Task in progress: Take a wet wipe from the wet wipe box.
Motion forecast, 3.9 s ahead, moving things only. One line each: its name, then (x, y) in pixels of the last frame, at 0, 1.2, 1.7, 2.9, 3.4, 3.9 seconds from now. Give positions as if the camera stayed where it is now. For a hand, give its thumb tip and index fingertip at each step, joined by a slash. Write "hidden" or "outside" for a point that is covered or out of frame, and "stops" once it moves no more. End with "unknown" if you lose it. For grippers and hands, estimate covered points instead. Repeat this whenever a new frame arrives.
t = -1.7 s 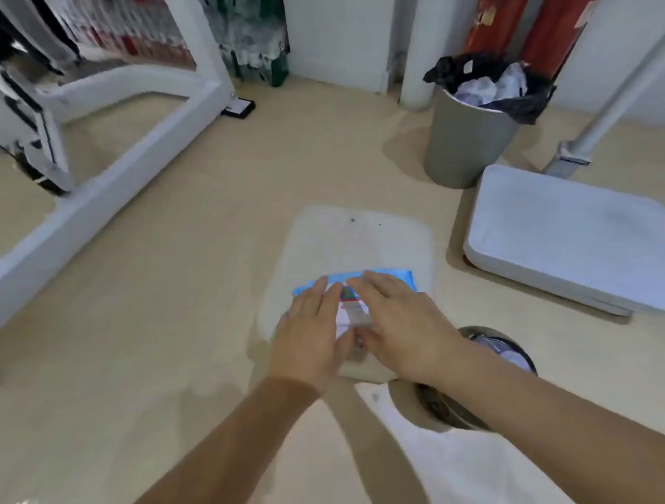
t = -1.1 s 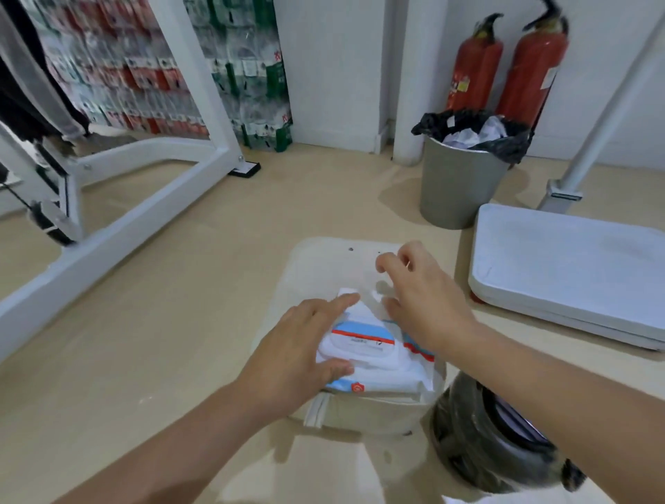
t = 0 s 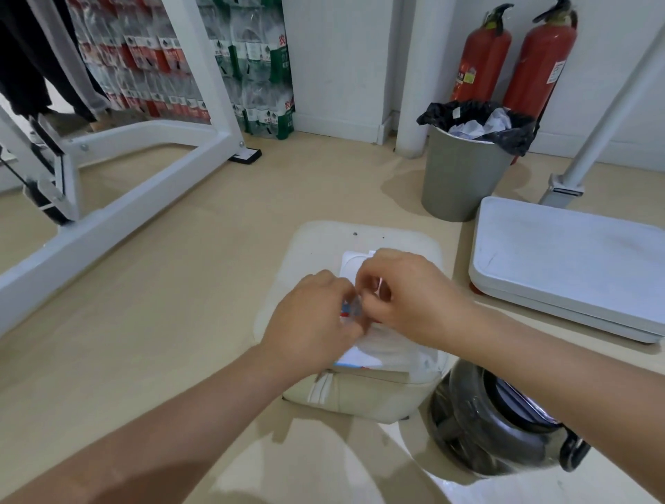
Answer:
blue and white wet wipe pack: (376, 339) (371, 338) (367, 341) (383, 331) (382, 328) (380, 314)
white wet wipe: hidden hidden (355, 307) (452, 293) (398, 277) (393, 266)
left hand: (367, 311)/(355, 309) (362, 307)/(364, 318) (359, 287)/(359, 297) (367, 322)/(377, 325) (351, 320)/(370, 302) (364, 310)/(371, 298)
right hand: (359, 290)/(361, 297) (373, 314)/(379, 316) (360, 321)/(375, 313) (453, 293)/(433, 271) (398, 289)/(380, 281) (383, 272)/(385, 283)

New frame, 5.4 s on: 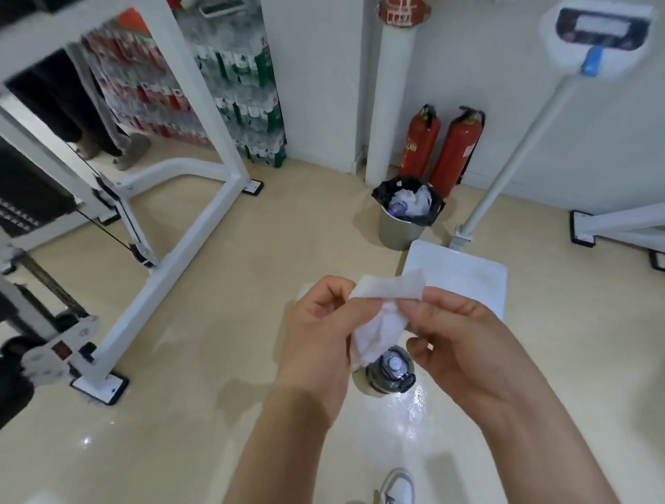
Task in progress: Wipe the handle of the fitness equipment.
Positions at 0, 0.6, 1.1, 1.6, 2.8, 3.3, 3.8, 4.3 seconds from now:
white wet wipe: (382, 314) hidden hidden hidden hidden hidden hidden outside

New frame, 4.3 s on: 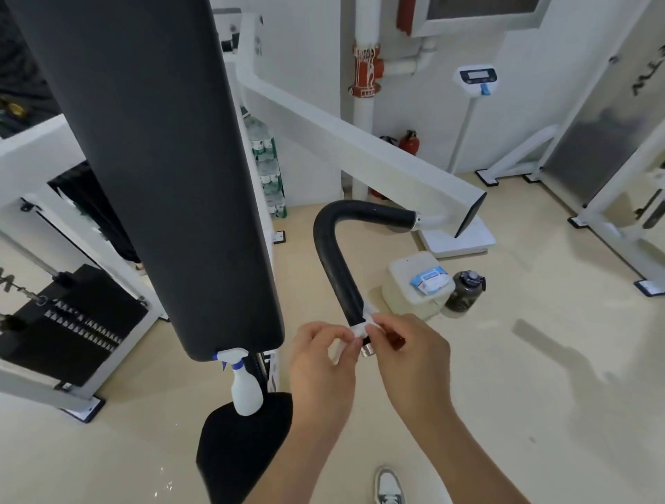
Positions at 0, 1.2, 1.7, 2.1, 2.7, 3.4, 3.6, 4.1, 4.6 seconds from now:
white wet wipe: (359, 330) (363, 337) (356, 315) (354, 322) (359, 339) (351, 319) (344, 307) (346, 305) (331, 279)
left hand: (357, 336)/(358, 338) (366, 343)/(366, 342) (357, 322)/(356, 325) (355, 324)/(357, 318) (367, 347)/(366, 315) (358, 319)/(360, 312) (341, 309)/(344, 301) (341, 308)/(347, 299) (361, 318)/(357, 289)
right hand: (372, 328)/(369, 320) (370, 340)/(369, 343) (360, 311)/(365, 313) (362, 320)/(341, 311) (366, 337)/(366, 345) (353, 303)/(344, 303) (353, 316)/(346, 315) (347, 300)/(344, 297) (341, 269)/(346, 274)

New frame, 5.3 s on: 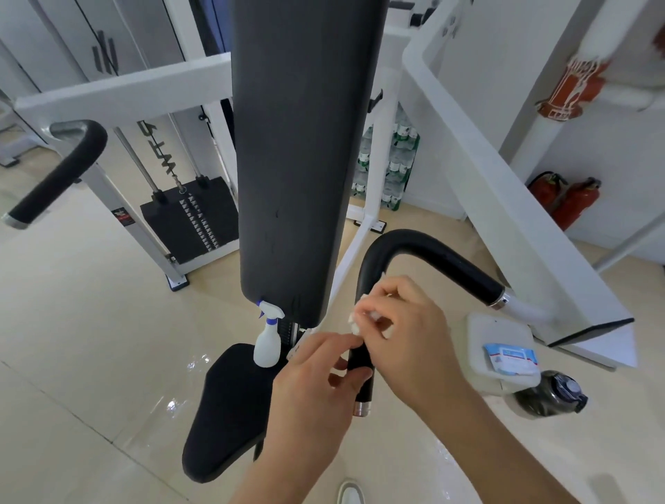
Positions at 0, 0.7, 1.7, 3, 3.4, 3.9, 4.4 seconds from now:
white wet wipe: (357, 320) (351, 314) (353, 273) (389, 228) (397, 231) (401, 223) (478, 263)
left hand: (365, 372)/(367, 345) (364, 371)/(367, 354) (360, 329)/(371, 321) (381, 251)/(399, 231) (387, 254)/(406, 234) (388, 254)/(404, 235) (422, 270)/(447, 239)
right hand: (354, 321)/(356, 313) (353, 316)/(352, 312) (367, 267)/(361, 278) (399, 235)/(393, 241) (412, 238)/(403, 235) (415, 239)/(411, 247) (490, 280)/(483, 285)

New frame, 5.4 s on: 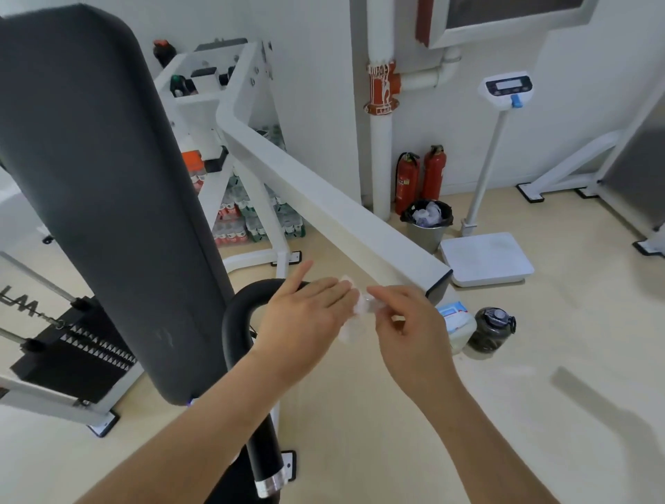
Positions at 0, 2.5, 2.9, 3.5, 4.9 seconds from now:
white wet wipe: (357, 308) (338, 313) (318, 320) (260, 322) (272, 415)
left hand: (338, 319)/(348, 304) (293, 353)/(328, 339) (259, 349)/(279, 305) (240, 347)/(237, 295) (242, 426)/(230, 386)
right hand: (382, 309)/(365, 286) (349, 321)/(332, 325) (309, 315)/(316, 307) (266, 320)/(262, 307) (272, 407)/(259, 418)

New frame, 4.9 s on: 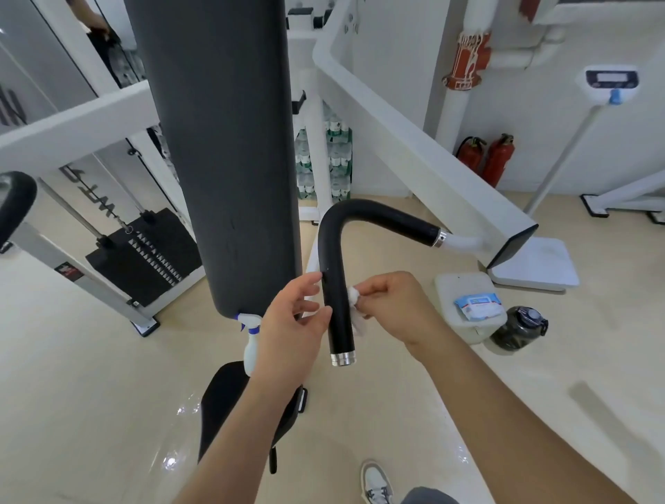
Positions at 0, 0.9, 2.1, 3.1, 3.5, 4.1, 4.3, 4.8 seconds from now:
white wet wipe: (355, 306) (323, 345) (286, 370) outside outside outside outside outside
left hand: (327, 310)/(324, 275) (325, 336)/(337, 325) (273, 353)/(278, 354) outside outside outside outside outside
right hand: (353, 301)/(346, 303) (357, 347)/(333, 333) (269, 367)/(259, 348) outside outside outside outside outside

